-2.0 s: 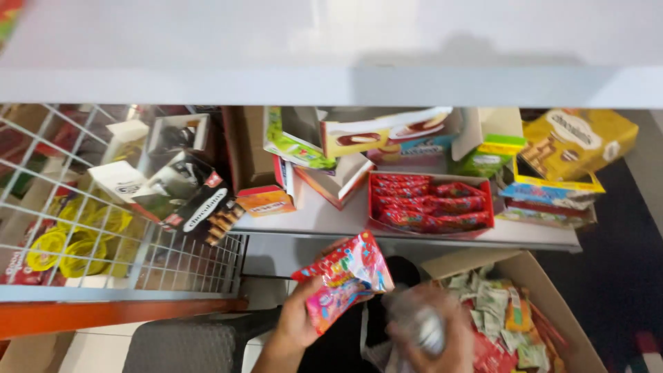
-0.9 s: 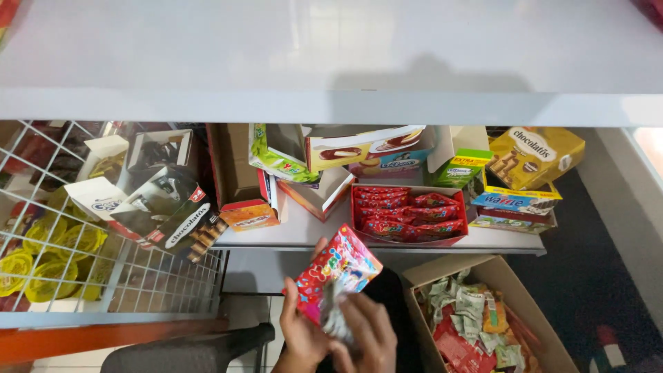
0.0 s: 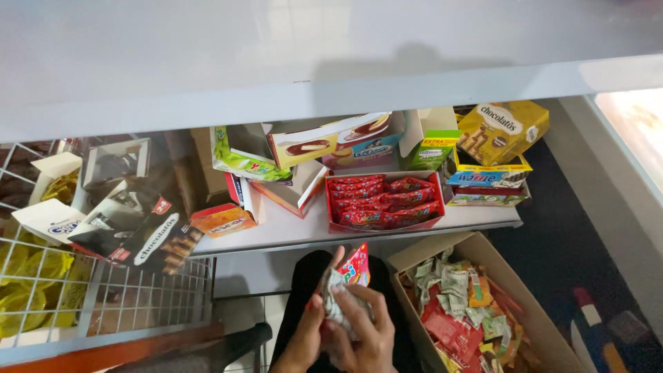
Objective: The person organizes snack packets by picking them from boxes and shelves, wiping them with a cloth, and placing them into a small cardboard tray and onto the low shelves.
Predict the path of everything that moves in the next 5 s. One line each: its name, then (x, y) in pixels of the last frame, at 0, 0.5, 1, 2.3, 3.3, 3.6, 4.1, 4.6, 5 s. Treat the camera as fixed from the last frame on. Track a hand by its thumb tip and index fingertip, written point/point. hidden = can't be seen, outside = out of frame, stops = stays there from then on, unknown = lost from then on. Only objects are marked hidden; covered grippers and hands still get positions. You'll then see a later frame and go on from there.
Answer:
red Yupi gummy packet: (347, 278) (348, 281) (333, 281) (337, 301) (331, 276) (319, 282) (323, 282) (334, 293) (332, 295)
checkered cloth: (341, 304) (337, 308) (308, 313) (362, 294) (334, 297) (357, 287) (361, 291) (374, 282) (356, 292)
left hand: (310, 307)/(339, 259) (310, 297)/(343, 259) (274, 288)/(323, 251) (307, 296)/(350, 266) (291, 273)/(330, 248) (269, 270)/(318, 246) (269, 273)/(320, 249) (284, 278)/(339, 261) (291, 275)/(342, 264)
right hand: (342, 314)/(347, 287) (341, 324)/(340, 296) (323, 332)/(315, 307) (368, 300)/(374, 274) (336, 306)/(335, 276) (355, 295)/(355, 269) (364, 296)/(368, 271) (374, 285)/(383, 262) (362, 293)/(369, 269)

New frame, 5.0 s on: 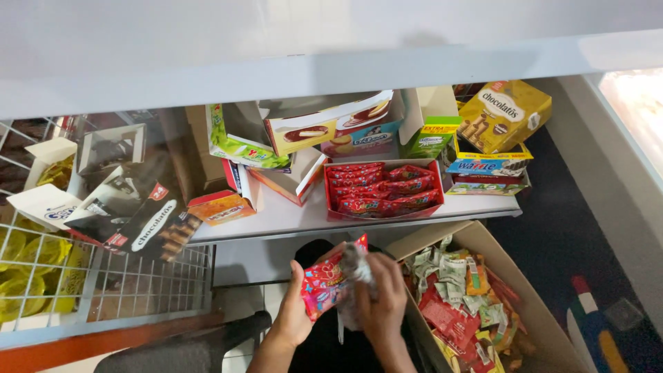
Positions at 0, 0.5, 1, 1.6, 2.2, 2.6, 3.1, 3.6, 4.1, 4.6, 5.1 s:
red Yupi gummy packet: (330, 280) (340, 291) (346, 265) (340, 277) (337, 280) (325, 258) (332, 266) (338, 277) (353, 285) (351, 296) (350, 291)
checkered cloth: (355, 278) (384, 322) (335, 309) (342, 290) (369, 268) (326, 296) (354, 292) (377, 284) (382, 278) (373, 279) (394, 305)
left hand: (289, 260)/(341, 249) (298, 263)/(333, 258) (325, 286)/(338, 243) (317, 275)/(343, 249) (310, 276)/(340, 249) (285, 264)/(309, 235) (290, 269)/(321, 243) (305, 277)/(336, 248) (330, 295)/(363, 265) (335, 289)/(365, 282) (310, 268)/(350, 268)
right hand: (361, 278)/(368, 255) (373, 292)/(370, 267) (329, 313)/(339, 284) (347, 292)/(354, 270) (369, 259)/(379, 242) (332, 305)/(334, 281) (358, 294)/(365, 277) (382, 282)/(391, 262) (382, 279)/(391, 258) (375, 278)/(380, 255) (400, 276)/(401, 259)

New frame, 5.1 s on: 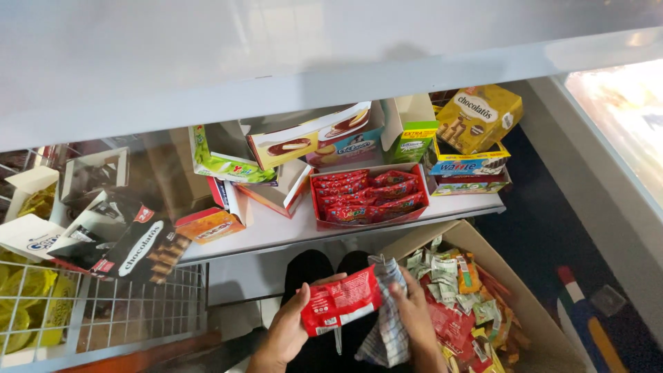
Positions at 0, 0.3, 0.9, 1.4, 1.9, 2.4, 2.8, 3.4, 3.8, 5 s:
red Yupi gummy packet: (340, 300) (344, 276) (347, 283) (346, 288) (339, 281) (349, 300) (348, 296) (368, 210) (378, 206) (369, 210)
checkered cloth: (386, 311) (382, 314) (379, 278) (376, 277) (373, 285) (379, 295) (391, 315) (437, 314) stops
left hand: (298, 281)/(339, 277) (312, 279)/(298, 254) (328, 287)/(346, 284) (325, 292)/(346, 290) (313, 286)/(333, 281) (335, 298)/(351, 298) (344, 309)/(350, 266) (376, 216)/(383, 203) (397, 204)/(398, 190) (403, 209)/(407, 199)
right hand: (391, 281)/(390, 264) (370, 296)/(378, 277) (375, 276)/(382, 254) (373, 268)/(381, 251) (370, 282)/(380, 262) (372, 283)/(386, 259) (380, 310)/(387, 282) (432, 298)/(444, 284) stops

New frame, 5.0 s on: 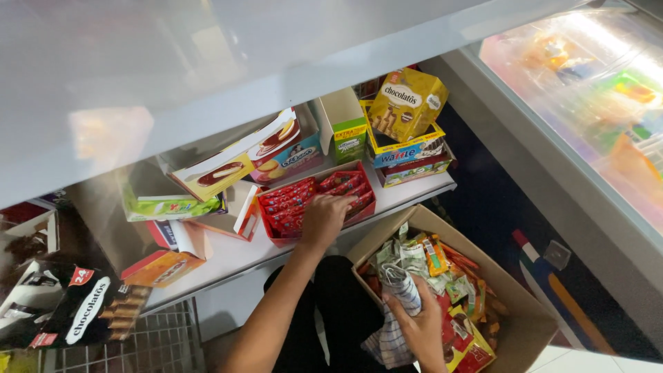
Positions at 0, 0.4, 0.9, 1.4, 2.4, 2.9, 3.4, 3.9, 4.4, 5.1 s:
red Yupi gummy packet: (316, 214) (303, 222) stops
checkered cloth: (397, 309) (381, 341) (451, 343) (456, 337) (358, 278) (354, 285) (341, 302) (304, 323) (305, 320) (358, 282)
red Yupi gummy packet: (415, 307) (415, 307) (415, 307) (409, 289) (329, 300) (320, 286) (332, 289) (324, 274) (324, 276) (316, 283)
left hand: (351, 206)/(353, 195) (351, 218)/(355, 201) (385, 309)/(391, 296) (390, 305)/(388, 284) (303, 299)/(344, 266) (290, 296)/(328, 268) (296, 307)/(336, 269) (278, 293)/(309, 252) (278, 291)/(308, 253) (270, 286)/(308, 261)
right hand: (389, 292)/(398, 275) (366, 328)/(374, 296) (434, 322)/(444, 298) (441, 327)/(449, 302) (361, 271)/(365, 251) (362, 279)/(366, 259) (353, 301)/(351, 274) (307, 336)/(304, 306) (319, 326)/(316, 298) (362, 284)/(365, 259)

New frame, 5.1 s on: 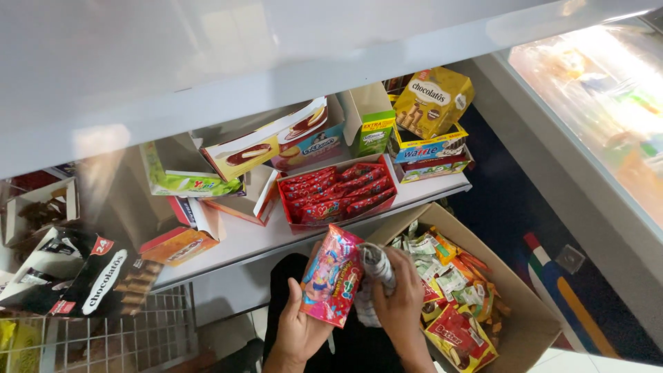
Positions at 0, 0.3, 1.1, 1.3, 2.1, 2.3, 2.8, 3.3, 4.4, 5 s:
checkered cloth: (374, 278) (329, 307) (363, 283) (344, 296) (369, 303) (356, 329) (334, 300) (314, 301) (345, 298) (376, 292)
red Yupi gummy packet: (333, 276) (329, 268) (335, 290) (346, 278) (328, 276) (339, 274) (323, 286) (322, 278) (313, 284) (344, 310)
left hand: (287, 276)/(325, 253) (289, 280)/(318, 252) (303, 288)/(344, 262) (313, 290)/(340, 260) (278, 281)/(316, 260) (308, 281)/(315, 250) (305, 294)/(318, 253) (295, 283)/(327, 270) (293, 288)/(317, 262) (331, 307)/(358, 289)
right hand: (377, 280)/(383, 255) (322, 328)/(325, 295) (365, 273)/(371, 255) (345, 299)/(345, 274) (372, 271)/(379, 252) (357, 286)/(364, 264) (329, 309)/(331, 285) (320, 308)/(321, 288) (341, 291)/(349, 269) (372, 271)/(384, 253)

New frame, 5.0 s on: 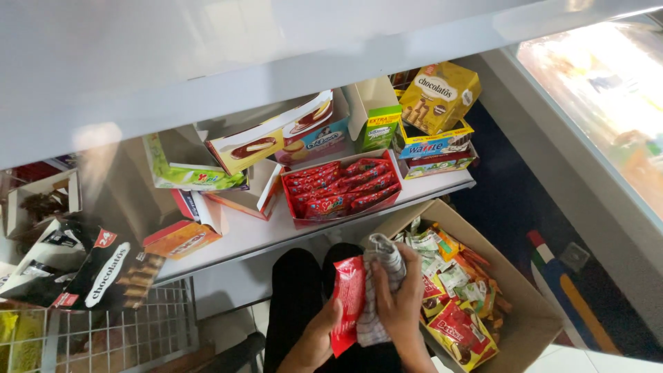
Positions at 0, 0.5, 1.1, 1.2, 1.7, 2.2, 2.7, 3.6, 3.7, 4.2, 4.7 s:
checkered cloth: (379, 285) (324, 313) (340, 309) (357, 304) (338, 302) (327, 304) (322, 313) (341, 284) (319, 311) (323, 312) (371, 293)
red Yupi gummy packet: (347, 303) (329, 268) (311, 275) (315, 282) (311, 267) (309, 274) (313, 276) (331, 287) (320, 274) (304, 277) (333, 278)
left hand: (333, 299)/(360, 282) (302, 283)/(329, 275) (294, 283)/(319, 266) (290, 287)/(316, 264) (311, 297)/(304, 249) (276, 268)/(322, 245) (276, 277)/(319, 247) (330, 292)/(350, 281) (297, 276)/(334, 254) (267, 283)/(313, 249) (302, 293)/(285, 250)
right hand: (376, 263)/(388, 246) (330, 315)/(333, 290) (342, 302)/(345, 278) (357, 279)/(364, 260) (328, 305)/(342, 278) (330, 310)/(328, 286) (331, 321)/(329, 295) (338, 290)/(344, 267) (322, 315)/(324, 292) (320, 319)/(328, 290) (381, 304)/(370, 275)

